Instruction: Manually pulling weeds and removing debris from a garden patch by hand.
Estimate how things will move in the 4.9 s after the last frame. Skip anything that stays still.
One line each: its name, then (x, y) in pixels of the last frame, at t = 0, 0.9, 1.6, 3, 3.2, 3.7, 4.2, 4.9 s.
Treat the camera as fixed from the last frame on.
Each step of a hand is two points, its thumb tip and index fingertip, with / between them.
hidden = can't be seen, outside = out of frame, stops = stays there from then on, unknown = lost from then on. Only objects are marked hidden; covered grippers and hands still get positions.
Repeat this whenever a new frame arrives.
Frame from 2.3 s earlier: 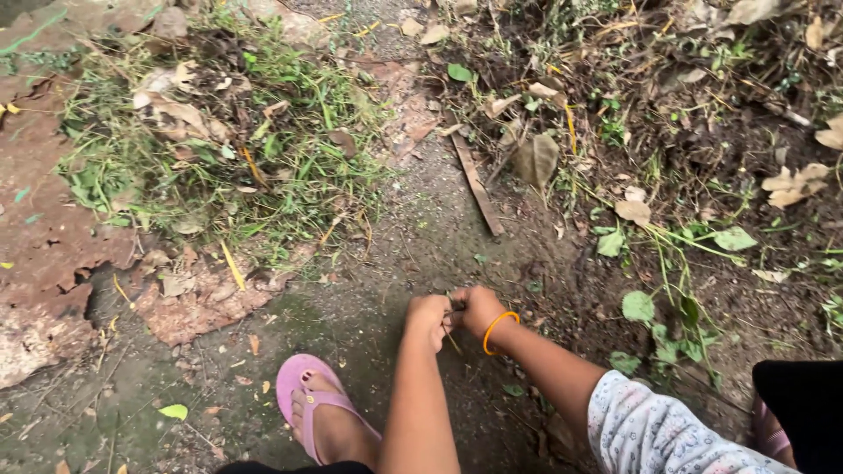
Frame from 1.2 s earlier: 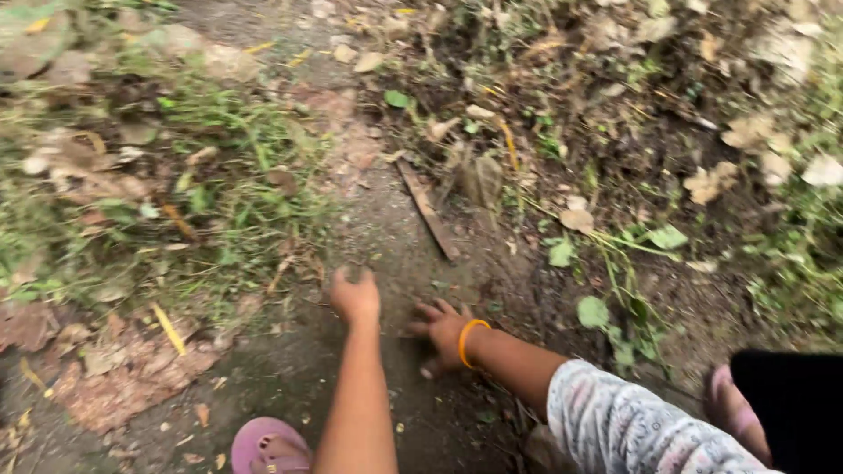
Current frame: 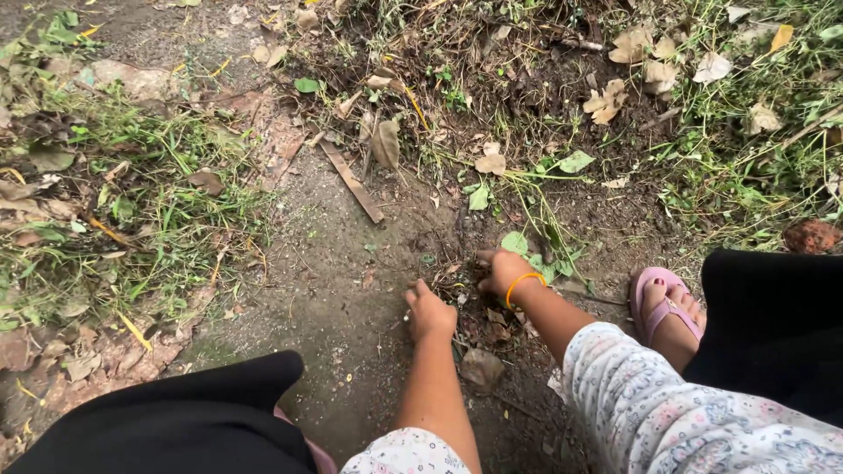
clump of soil and small stems: (450, 280) (442, 302) (445, 299) (421, 291) (402, 284) (147, 160) hidden hidden
left hand: (445, 310)/(418, 281) (437, 315)/(429, 293) (450, 315)/(426, 286) (413, 286)/(400, 280) (384, 277)/(384, 277) (109, 173)/(130, 156) (134, 214)/(114, 241) (454, 330)/(428, 296)
right hand: (484, 288)/(478, 252) (451, 294)/(438, 290) (457, 290)/(439, 279) (422, 290)/(411, 275) (404, 291)/(402, 276) (168, 174)/(154, 135) (316, 243)/(302, 221) (528, 307)/(507, 275)

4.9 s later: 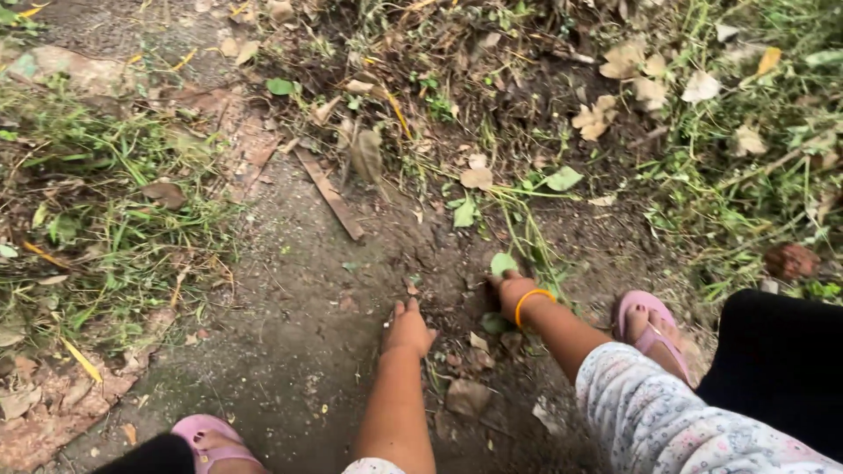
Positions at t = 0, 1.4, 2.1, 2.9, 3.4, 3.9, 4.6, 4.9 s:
handful of dark soil debris: hidden hidden (426, 309) (403, 302) (239, 190) hidden hidden hidden
left hand: (437, 333)/(410, 299) (411, 276)/(404, 251) (409, 324)/(389, 295) (396, 312)/(396, 301) (222, 185)/(224, 193) (172, 183)/(111, 151) (436, 335)/(427, 304) (440, 327)/(418, 300)
right hand: (508, 308)/(487, 277) (414, 262)/(406, 242) (448, 303)/(439, 280) (402, 312)/(396, 294) (241, 194)/(243, 180) (253, 204)/(234, 183) (456, 301)/(451, 299) (464, 269)/(459, 260)

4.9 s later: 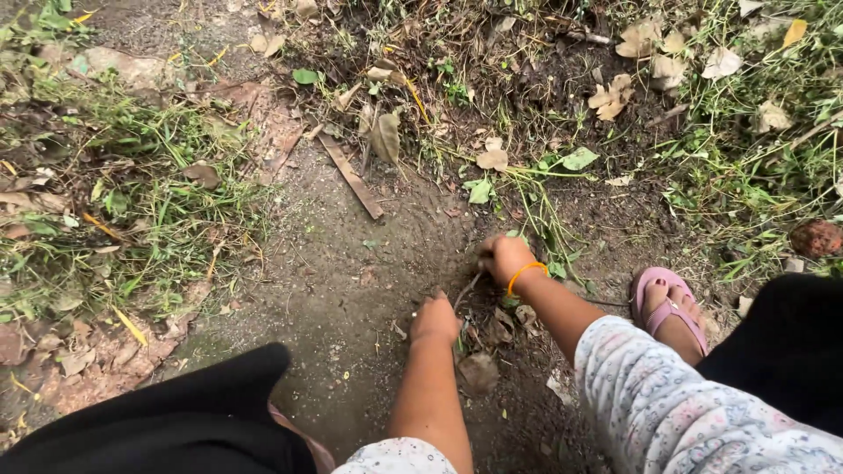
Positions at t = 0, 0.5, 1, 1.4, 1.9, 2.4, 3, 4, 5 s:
long thin brown twig: (466, 290) (467, 296) (448, 333) (448, 333) (446, 281) (459, 278) (447, 303) (449, 304) (233, 234)
left hand: (459, 322)/(438, 295) (453, 333)/(447, 331) (416, 326)/(417, 321) (425, 306)/(414, 287) (422, 314)/(421, 315) (436, 307)/(437, 304) (446, 318)/(426, 277) (436, 314)/(442, 307) (127, 148)/(112, 130)
right hand: (484, 266)/(478, 256) (499, 278)/(482, 270) (461, 260)/(442, 243) (460, 299)/(433, 282) (479, 267)/(470, 262) (489, 274)/(471, 258) (462, 296)/(445, 279) (461, 307)/(452, 299) (165, 148)/(125, 107)

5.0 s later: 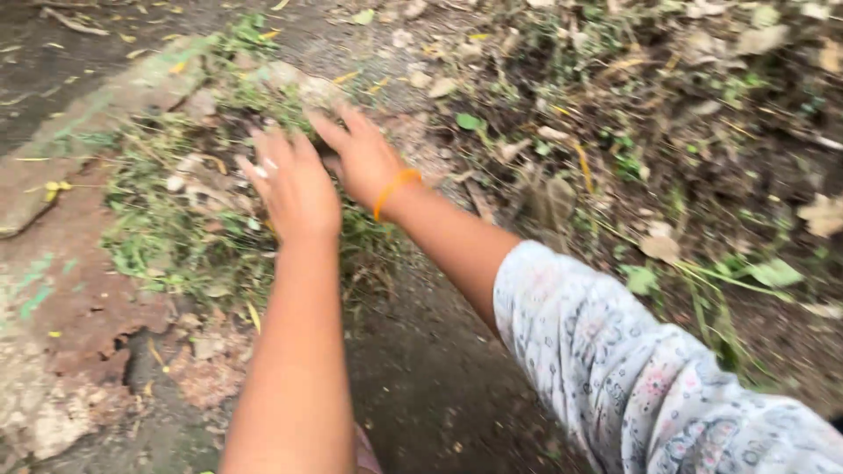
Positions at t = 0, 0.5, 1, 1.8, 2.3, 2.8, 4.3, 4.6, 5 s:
leafy green vine weed: (705, 309) (705, 309) (705, 309) (705, 309) (683, 323) (668, 313) (580, 242) (576, 270) (584, 277)
long thin brown twig: (365, 255) (269, 191) stops
left hand: (313, 164)/(304, 146) (394, 295)/(392, 285) (527, 368)/(526, 355) (553, 396)/(544, 356) (534, 400)/(527, 356) (558, 400)/(542, 350) (566, 293)/(575, 295) (549, 303)/(557, 300) (546, 294)/(562, 295)
right hand: (338, 169)/(321, 129) (501, 311)/(480, 290) (584, 386)/(565, 369) (593, 396)/(573, 343) (623, 376)/(604, 346) (598, 343)/(591, 316) (594, 333)/(601, 336) (577, 348)/(588, 349) (579, 340)/(585, 333)

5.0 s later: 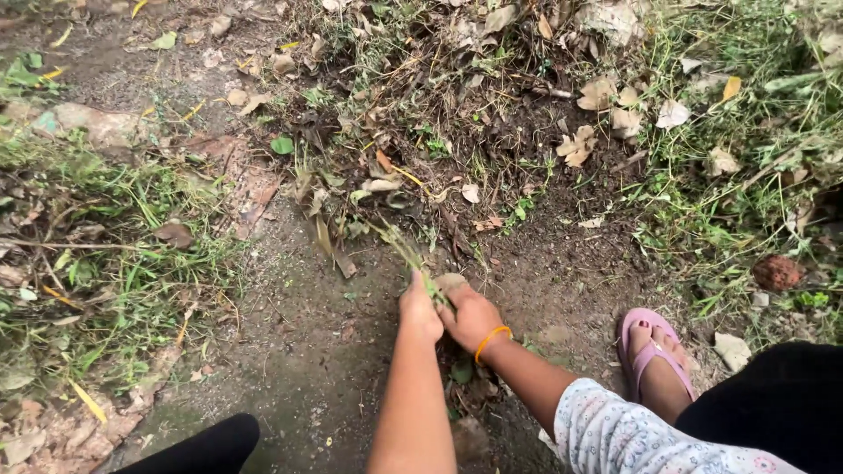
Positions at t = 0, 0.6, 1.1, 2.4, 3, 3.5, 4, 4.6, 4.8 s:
leafy green vine weed: (406, 253) (434, 283) (437, 274) (397, 220) (445, 250) (465, 289) (509, 270) (497, 241) (471, 218)
left hand: (414, 274)/(430, 271) (439, 280)/(426, 281) (422, 254)/(421, 256) (446, 286)/(454, 289) (395, 278)/(388, 271) (387, 246)/(365, 263) (406, 258)/(374, 284) (385, 276)/(357, 295) (363, 275)/(355, 312)
right hand: (441, 309)/(449, 301) (486, 346)/(492, 334) (482, 307)/(481, 300) (422, 267)/(433, 254) (451, 264)/(458, 258) (465, 285)/(477, 281) (485, 253)/(478, 239) (420, 235)/(415, 252) (395, 232)/(399, 255)

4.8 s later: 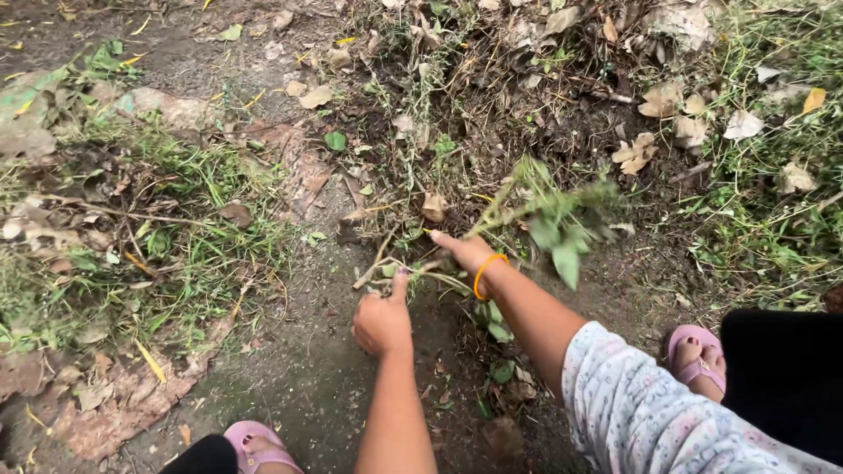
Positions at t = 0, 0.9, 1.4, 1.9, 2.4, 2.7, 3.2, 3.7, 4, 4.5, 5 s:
leafy green vine weed: (514, 224) (501, 239) (496, 227) (494, 226) (515, 223) (511, 226) (497, 222) (499, 209) (490, 180) (483, 183) (442, 209)
left hand: (403, 274)/(392, 310) (414, 284)/(403, 319) (441, 294)/(425, 321) (447, 298)/(429, 316) (430, 297)/(439, 296) (415, 273)/(413, 257) (443, 272)/(439, 256) (462, 250)/(459, 231) (453, 285)/(450, 260) (464, 301)/(454, 281) (409, 290)/(435, 236)
right hand: (436, 233)/(437, 256) (418, 294)/(433, 306) (442, 249)/(443, 262) (431, 252)/(452, 246) (490, 257)/(485, 264) (475, 273)/(472, 279) (448, 273)/(448, 289) (469, 223)/(445, 249) (461, 249)/(444, 260) (449, 261)/(452, 268) (470, 287)/(479, 283)

